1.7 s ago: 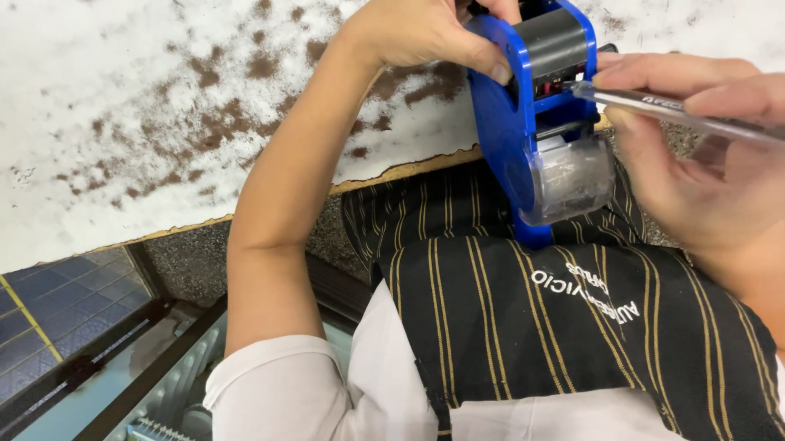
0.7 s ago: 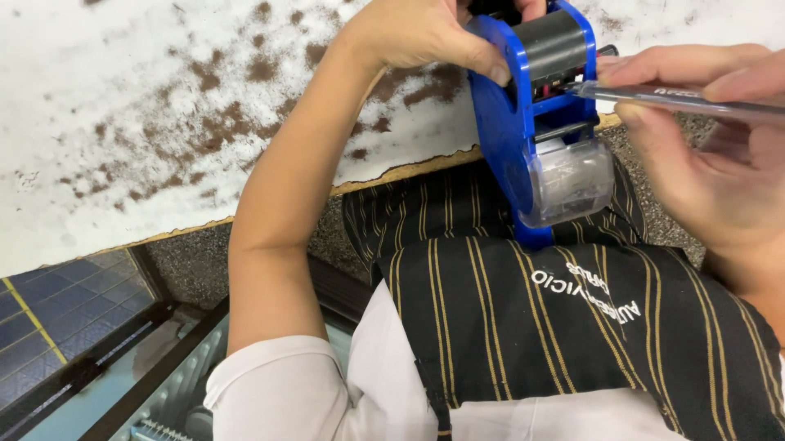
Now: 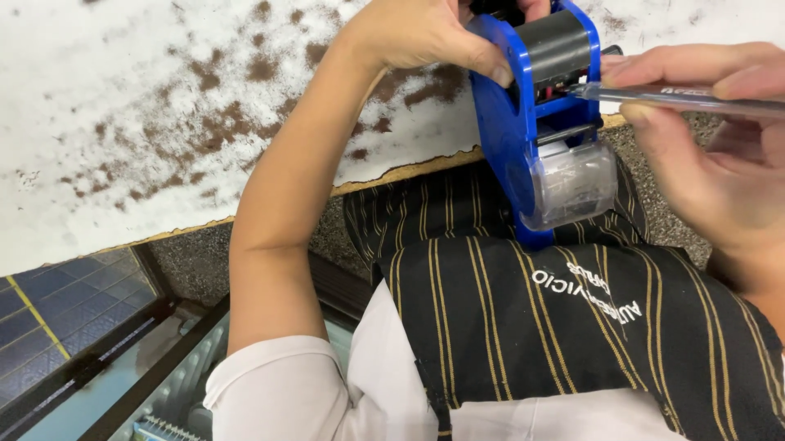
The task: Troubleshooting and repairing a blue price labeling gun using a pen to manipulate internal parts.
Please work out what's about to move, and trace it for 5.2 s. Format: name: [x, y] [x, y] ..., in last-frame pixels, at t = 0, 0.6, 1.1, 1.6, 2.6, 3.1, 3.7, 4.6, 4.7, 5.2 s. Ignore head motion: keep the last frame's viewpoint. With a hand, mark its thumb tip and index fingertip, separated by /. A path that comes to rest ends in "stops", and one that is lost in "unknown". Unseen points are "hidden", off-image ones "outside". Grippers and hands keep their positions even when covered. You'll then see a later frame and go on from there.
clear ballpoint pen with black cap: [687, 100] [689, 102] [679, 110] [684, 107] outside stops
left hand: [511, 78]/[523, 41] [506, 80]/[529, 34] [509, 83]/[511, 68] [508, 79]/[524, 42] [504, 70]/[515, 51] [510, 80]/[524, 58] [510, 80]/[531, 37] [509, 70]/[520, 42] [508, 69]/[520, 41] outside/[521, 24]
right hand: [620, 98]/[625, 81] [646, 98]/[631, 83] [620, 111]/[685, 87] [629, 104]/[634, 96] [613, 73]/[606, 40] [631, 75]/[599, 52] [643, 60]/[605, 48] [632, 47]/[600, 58] [627, 61]/[611, 39] [641, 25]/[594, 33]

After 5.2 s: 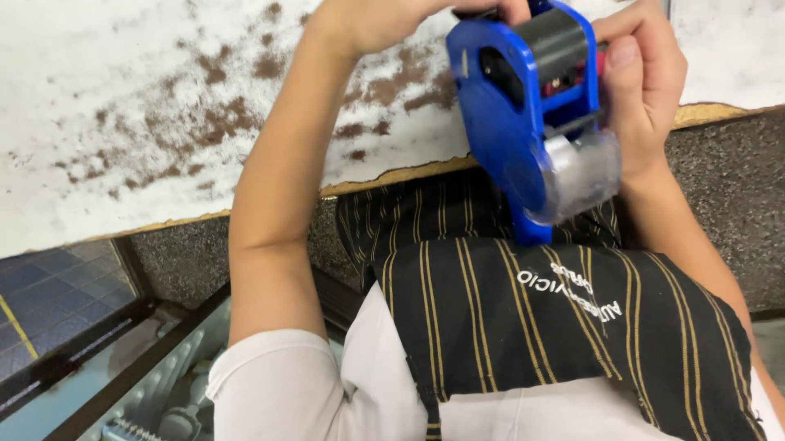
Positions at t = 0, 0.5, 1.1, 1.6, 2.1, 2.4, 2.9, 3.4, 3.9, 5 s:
blue price labeling gun: [534, 116] [596, 172] [599, 183] [640, 196] [525, 111] [508, 119] [523, 114] [526, 117] stops
clear ballpoint pen with black cap: [667, 9] [667, 9] [667, 9] outside [691, 79] [729, 176] [684, 184] [689, 176] [682, 134] [687, 127]
left hand: outside/[520, 36] [524, 176]/[503, 164] [562, 245]/[585, 137] [615, 247]/[606, 151] outside outside outside/[500, 21] outside/[479, 59] outside/[458, 71] [451, 9]/[485, 52]
right hand: [627, 44]/[585, 51] [641, 101]/[606, 105] [691, 126]/[649, 130] [674, 37]/[679, 9] unknown

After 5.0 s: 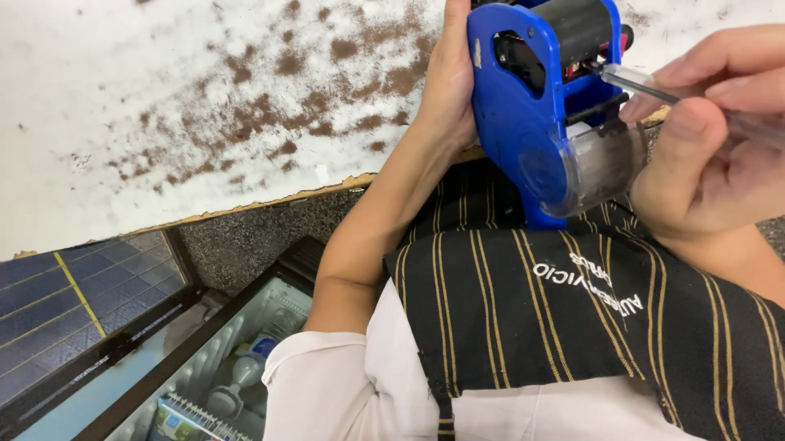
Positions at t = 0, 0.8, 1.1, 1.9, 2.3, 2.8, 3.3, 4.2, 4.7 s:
blue price labeling gun: [549, 104] [541, 111] [539, 112] [563, 191] [563, 200] [563, 205] [564, 208] [577, 218] [637, 256]
clear ballpoint pen with black cap: [702, 108] [686, 159] hidden [736, 204] [724, 258] [706, 243] [714, 270] [746, 153] outside
left hand: outside/[499, 36] outside/[491, 44] outside/[477, 56] [578, 240]/[526, 153] [581, 241]/[534, 159] [581, 247]/[530, 168] [584, 251]/[534, 166] [577, 269]/[536, 172] [585, 286]/[594, 233]
right hand: [705, 101]/[715, 100] [675, 135]/[702, 134] [677, 141]/[702, 137] outside/[765, 142] [698, 211]/[695, 187] [692, 218]/[695, 199] [658, 242]/[660, 219] [757, 152]/[750, 175] unknown

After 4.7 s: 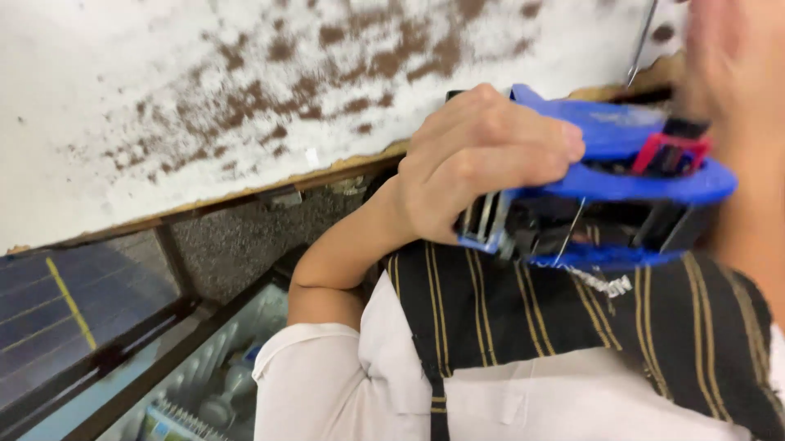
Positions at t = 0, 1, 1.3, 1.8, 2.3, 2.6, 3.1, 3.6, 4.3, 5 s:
blue price labeling gun: [595, 178] [756, 22] [760, 14] [721, 6] outside outside outside outside [640, 15] [659, 3]
left hand: [550, 211]/[557, 162] outside outside outside [597, 0]/[561, 36] [578, 16]/[552, 37] [568, 32]/[567, 33] [570, 47]/[607, 20] [547, 79]/[648, 61] [543, 62]/[630, 41]

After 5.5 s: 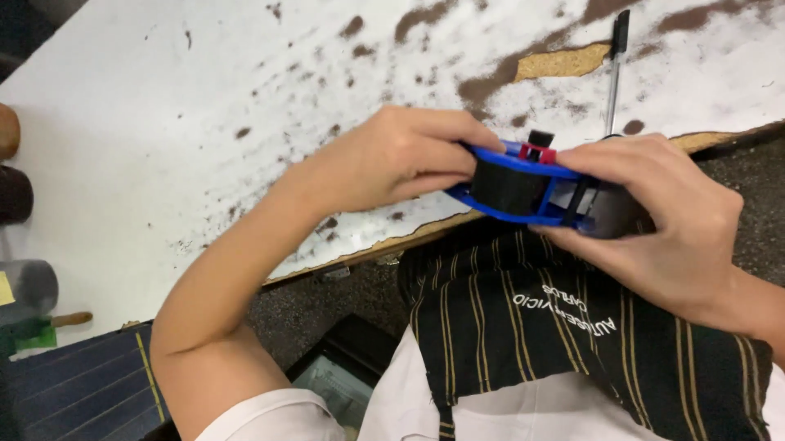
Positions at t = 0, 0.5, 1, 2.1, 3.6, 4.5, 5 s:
blue price labeling gun: [540, 190] [509, 205] [510, 202] [513, 208] [503, 211] [504, 207] [496, 209]
left hand: [476, 175]/[473, 180] [467, 173]/[459, 175] [476, 174]/[463, 181] [476, 169]/[456, 172] [455, 183]/[440, 185] [458, 171]/[442, 177] [452, 177]/[445, 179]
right hand: [533, 221]/[562, 161] [572, 189]/[558, 159] [539, 153]/[521, 157] [530, 142]/[535, 186] [518, 156]/[501, 163] [504, 132]/[515, 181] [510, 156]/[502, 162]

